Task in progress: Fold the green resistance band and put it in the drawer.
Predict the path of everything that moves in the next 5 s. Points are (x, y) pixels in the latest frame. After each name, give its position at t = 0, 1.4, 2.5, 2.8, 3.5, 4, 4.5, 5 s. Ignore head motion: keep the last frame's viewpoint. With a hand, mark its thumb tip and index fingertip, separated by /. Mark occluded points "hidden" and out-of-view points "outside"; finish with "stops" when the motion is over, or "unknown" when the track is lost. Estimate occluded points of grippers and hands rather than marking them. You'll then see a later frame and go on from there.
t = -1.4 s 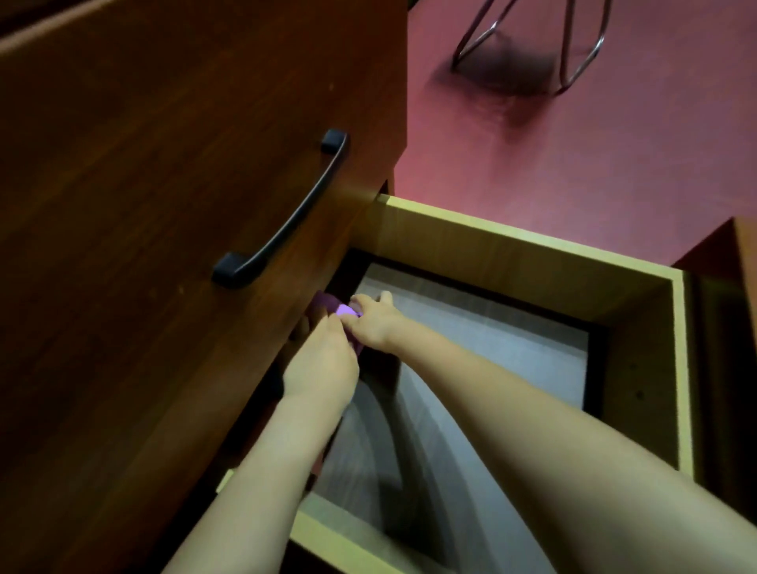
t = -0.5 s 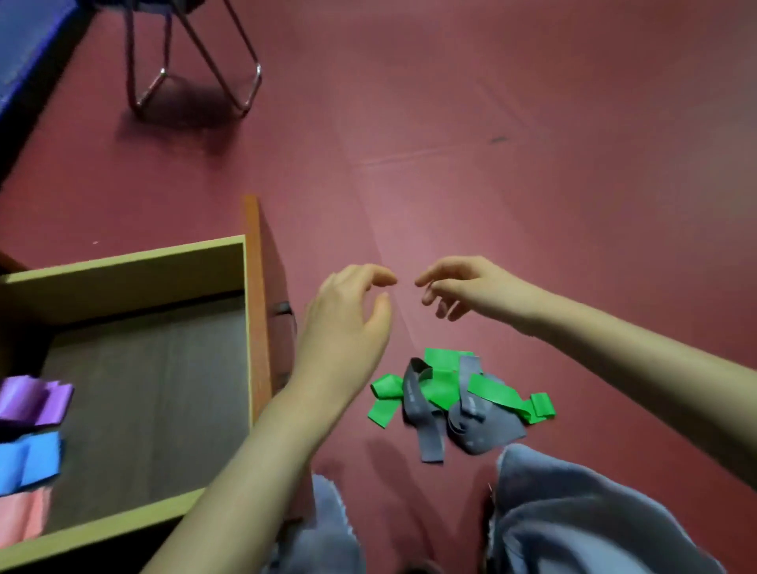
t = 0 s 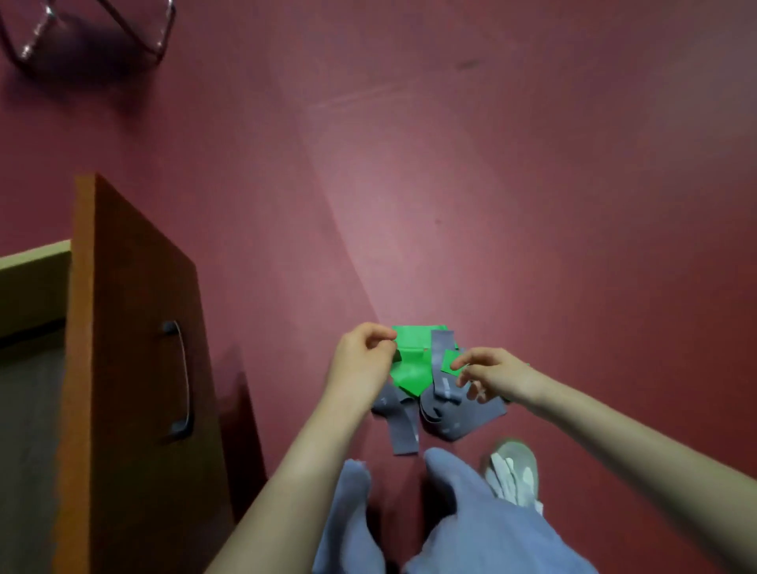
green resistance band: hidden (350, 377) (375, 387) (384, 381) (382, 372) (380, 379) (372, 384) (364, 394)
green resistance band: (452, 362) (452, 362) (452, 362) (452, 362) (451, 360) (391, 360) (380, 369) (370, 365)
left hand: (386, 343)/(398, 334) (345, 391)/(352, 385) (368, 351)/(379, 353) (382, 339)/(393, 340) (375, 344)/(385, 344) (380, 346)/(390, 342) (368, 344)/(378, 347) (357, 332)/(365, 336)
right hand: (468, 371)/(454, 371) (356, 379)/(360, 353) (373, 421)/(368, 421) (402, 409)/(384, 399) (453, 355)/(458, 352) (390, 349)/(394, 347) (382, 369)/(395, 368) (360, 419)/(373, 409)

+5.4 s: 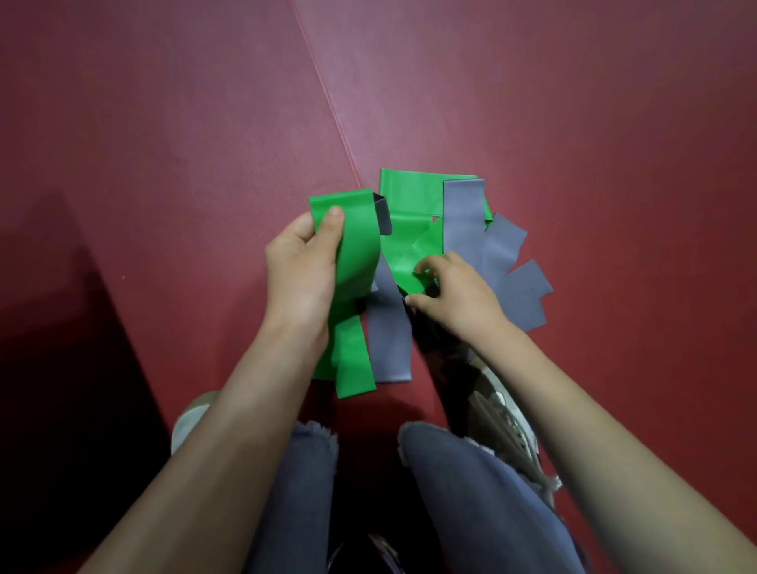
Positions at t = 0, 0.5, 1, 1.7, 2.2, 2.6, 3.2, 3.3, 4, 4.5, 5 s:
green resistance band: (343, 290) (343, 289) (353, 258) (357, 322) (324, 295) (316, 281) (335, 277) (340, 281) hidden hidden hidden
green resistance band: (354, 272) (352, 265) (354, 239) hidden hidden hidden hidden hidden hidden hidden hidden
green resistance band: (413, 243) (413, 244) hidden (366, 261) (319, 279) (310, 277) hidden hidden hidden hidden hidden
green resistance band: hidden hidden hidden hidden (397, 250) (397, 250) (406, 237) (414, 228) hidden hidden hidden
left hand: (338, 206)/(356, 217) (337, 212)/(357, 217) (345, 203)/(364, 208) (359, 209)/(383, 215) (297, 183)/(321, 196) (288, 183)/(311, 196) (321, 200)/(345, 213) (330, 196)/(353, 208) unknown
right hand: (408, 293)/(416, 267) (428, 263)/(428, 263) (409, 237)/(416, 245) (388, 218)/(411, 219) (349, 307)/(387, 315) (395, 317)/(355, 293) (425, 225)/(430, 217) (435, 211)/(435, 209) unknown

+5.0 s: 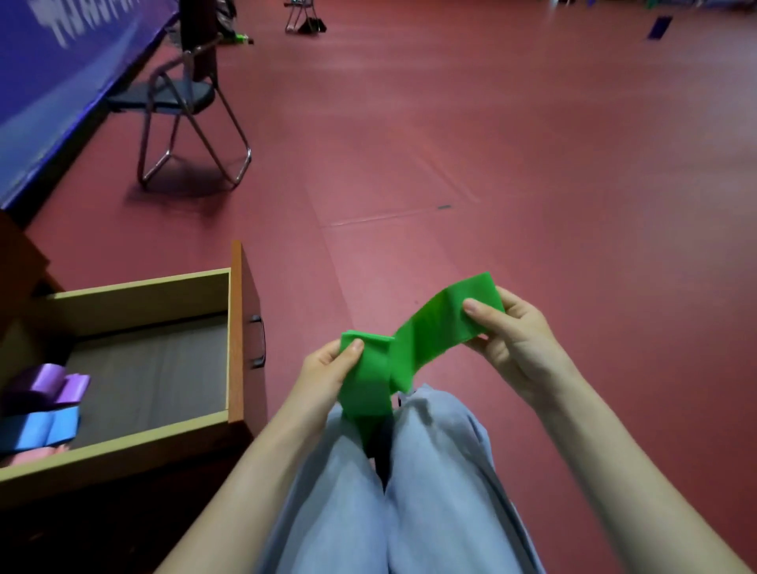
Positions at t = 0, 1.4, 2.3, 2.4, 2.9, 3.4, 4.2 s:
green resistance band: (376, 373) (371, 391) (376, 380) (384, 378) (403, 387) (397, 424) (382, 412)
left hand: (364, 341)/(380, 342) (354, 294)/(382, 295) (367, 285)/(392, 296) (377, 286)/(401, 297) (388, 343)/(409, 358) (393, 358)/(419, 370) (385, 362)/(388, 361)
right hand: (465, 309)/(456, 297) (359, 322)/(391, 219) (383, 357)/(395, 321) (383, 340)/(390, 314) (406, 311)/(411, 303) (423, 345)/(412, 342) (382, 383)/(373, 381)

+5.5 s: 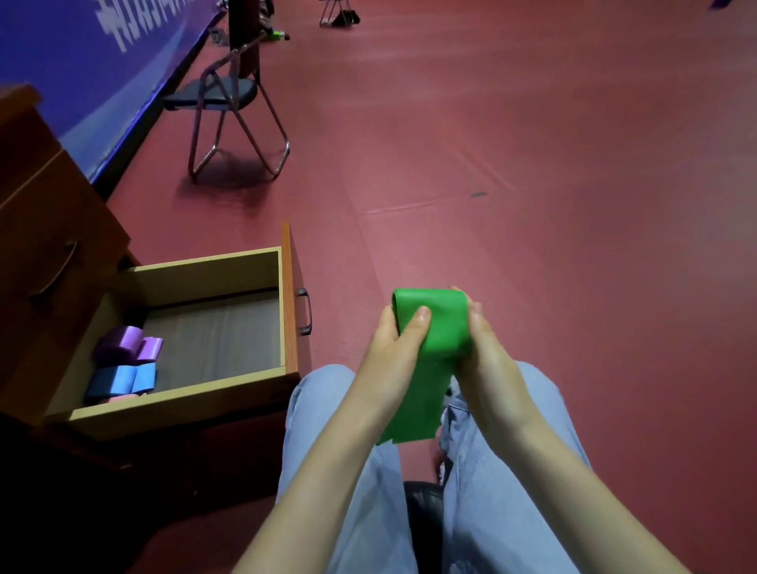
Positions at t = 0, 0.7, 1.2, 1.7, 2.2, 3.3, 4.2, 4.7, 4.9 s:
green resistance band: (428, 355) (441, 347) (433, 361) (433, 355) (428, 369) (235, 316) (150, 310) (150, 318) (150, 318)
left hand: (430, 302)/(436, 303) (421, 300)/(439, 310) (429, 322)/(450, 336) (438, 325)/(440, 318) (416, 329)/(439, 335) (224, 316)/(219, 302) (155, 316)/(142, 312) (197, 299)/(186, 293) (240, 272)/(245, 264)
right hand: (461, 303)/(430, 285) (440, 328)/(441, 304) (457, 352)/(435, 331) (435, 358)/(425, 332) (437, 374)/(427, 330) (238, 317)/(229, 303) (147, 317)/(149, 314) (202, 284)/(194, 288) (237, 267)/(227, 268)

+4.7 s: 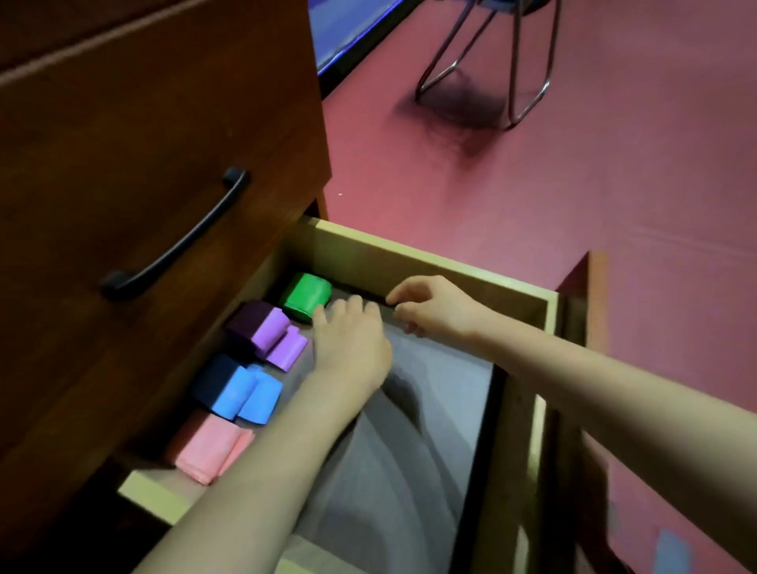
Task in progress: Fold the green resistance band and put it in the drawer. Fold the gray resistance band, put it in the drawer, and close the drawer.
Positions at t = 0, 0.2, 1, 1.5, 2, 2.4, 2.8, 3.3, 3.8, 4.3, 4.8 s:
gray resistance band: hidden (598, 542) (598, 542) (598, 542) (596, 515) (631, 546) (659, 542) (647, 567) (643, 571) (634, 573) (640, 571)
left hand: (381, 328)/(369, 303) (512, 387)/(519, 354) outside outside (602, 524)/(569, 493) (654, 538)/(665, 544) (687, 536)/(707, 540) (658, 557)/outside (653, 553)/(666, 566) (650, 548)/(654, 554) (651, 532)/(669, 557)
right hand: (399, 308)/(384, 304) (511, 368)/(490, 363) outside outside outside outside outside outside (639, 572)/outside (626, 558)/outside outside/(681, 557)

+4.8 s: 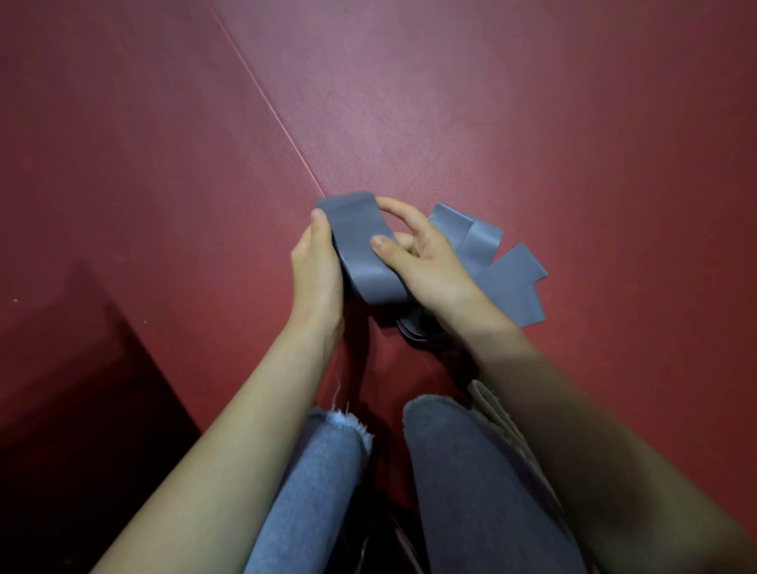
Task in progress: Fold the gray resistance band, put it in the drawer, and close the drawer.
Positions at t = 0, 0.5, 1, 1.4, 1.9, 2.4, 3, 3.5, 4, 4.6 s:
gray resistance band: (343, 263) (307, 181) (277, 106) (347, 174) (383, 241) (394, 260) (371, 277) (376, 289) (357, 261) (358, 259)
gray resistance band: (367, 249) (358, 234) (330, 221) (358, 238) (389, 254) (398, 270) hidden hidden hidden hidden
gray resistance band: (518, 303) (518, 303) (518, 303) (518, 303) (500, 316) (472, 307) (400, 250) (404, 243) (365, 229) (366, 244)
left hand: (320, 206)/(353, 214) (332, 193)/(339, 188) (290, 126)/(309, 120) (349, 189)/(366, 185) (386, 215)/(400, 211) (395, 223)/(403, 216) (378, 216)/(389, 213) (374, 187)/(403, 207) (334, 177)/(355, 177) (340, 174)/(364, 176)
right hand: (372, 238)/(368, 196) (383, 264)/(392, 243) (340, 285)/(332, 295) (428, 283)/(402, 260) (518, 308)/(538, 293) (468, 302)/(486, 286) (400, 230)/(416, 221) (400, 212)/(418, 204) (371, 280)/(380, 270) (384, 316)/(369, 289)

